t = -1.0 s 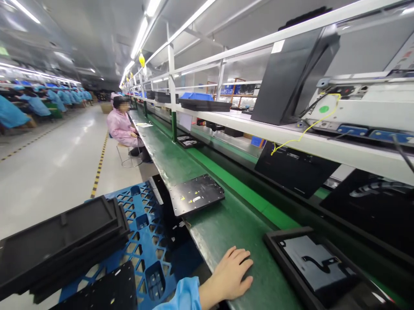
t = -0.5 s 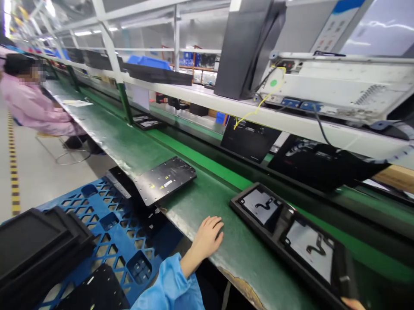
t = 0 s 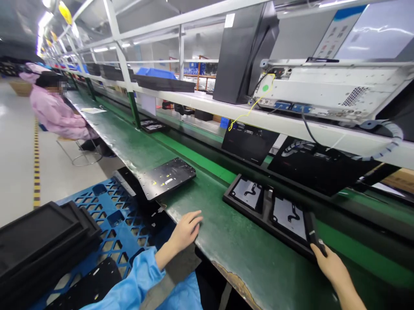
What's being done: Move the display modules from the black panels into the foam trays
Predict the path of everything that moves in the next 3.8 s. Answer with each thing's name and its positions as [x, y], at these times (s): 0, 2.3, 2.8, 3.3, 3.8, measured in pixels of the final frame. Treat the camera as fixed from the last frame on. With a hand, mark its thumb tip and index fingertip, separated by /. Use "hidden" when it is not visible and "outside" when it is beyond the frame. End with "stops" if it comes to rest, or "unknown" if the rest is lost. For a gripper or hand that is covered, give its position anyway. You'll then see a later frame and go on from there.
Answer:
black foam tray loaded with two display modules: [269, 209] [266, 225] stops
black panel with yellow and white stickers: hidden [256, 292] [262, 294] [264, 296] [266, 297]
left hand: [197, 224]/[204, 219] outside/[254, 307] outside/[253, 305] outside/[256, 305] outside/[270, 290]

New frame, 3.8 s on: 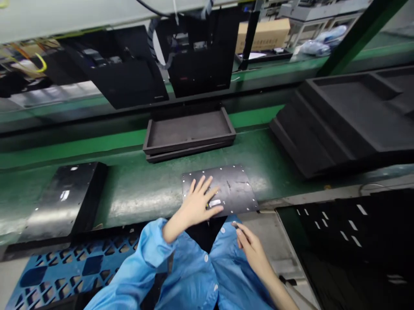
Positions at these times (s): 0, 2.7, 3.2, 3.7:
black panel with yellow and white stickers: [219, 192] hidden [211, 175] [224, 187]

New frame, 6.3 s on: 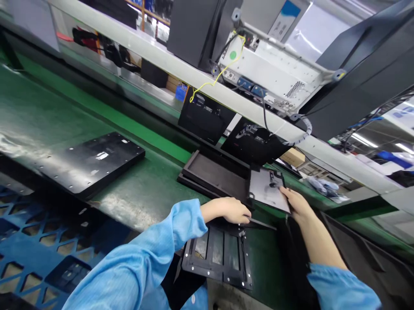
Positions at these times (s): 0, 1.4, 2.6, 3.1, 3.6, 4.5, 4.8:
black panel with yellow and white stickers: [219, 245] [219, 245] [214, 247] [134, 279] outside outside outside
display module with flex cable: [268, 189] [233, 183] stops
left hand: [249, 223]/[248, 223] [229, 274]/[235, 262] [191, 255]/[184, 233] outside/[90, 298] outside unknown
right hand: [276, 184]/[276, 190] [260, 259]/[257, 257] unknown

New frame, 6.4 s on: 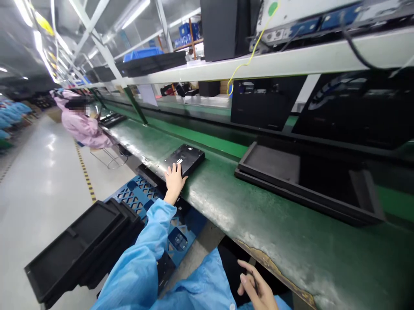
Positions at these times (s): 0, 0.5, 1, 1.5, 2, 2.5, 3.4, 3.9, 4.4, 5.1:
black panel with white labels: [184, 160] [184, 175] [246, 230] [320, 279] [312, 276] [314, 275] [316, 276] [314, 275] [316, 276] [319, 279]
left hand: [186, 175]/[180, 162] [174, 194]/[182, 180] [216, 243]/[237, 242] [295, 307]/[309, 292] [332, 276]/[329, 246] [341, 280]/[335, 250] [341, 279]/[335, 249] [339, 278]/[334, 248] [339, 277]/[334, 247] [338, 299]/[339, 257]

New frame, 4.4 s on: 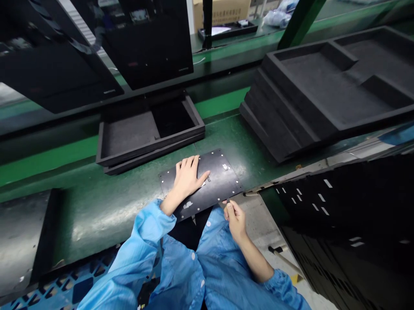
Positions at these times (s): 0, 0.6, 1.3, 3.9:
black panel with white labels: [201, 183] [201, 184] [197, 183] [195, 174]
left hand: [208, 171]/[200, 156] [213, 183]/[203, 160] [213, 196]/[218, 183] [217, 183]/[215, 177]

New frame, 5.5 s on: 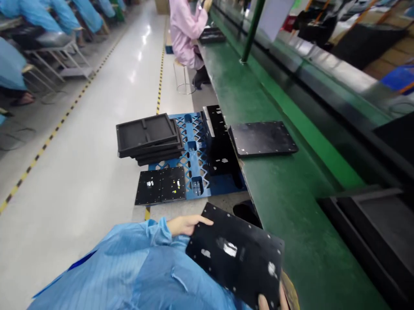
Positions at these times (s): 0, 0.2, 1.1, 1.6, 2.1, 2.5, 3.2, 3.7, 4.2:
black panel with white labels: [236, 254] [212, 217] [147, 188] [148, 186] [149, 185] [149, 185] hidden hidden hidden
plain black panel: [263, 138] [263, 138] [263, 138] [263, 138] [263, 138] [263, 138] [258, 172] [307, 293] outside
left hand: [217, 231]/[220, 228] [187, 207]/[191, 205] [154, 192]/[153, 192] unknown

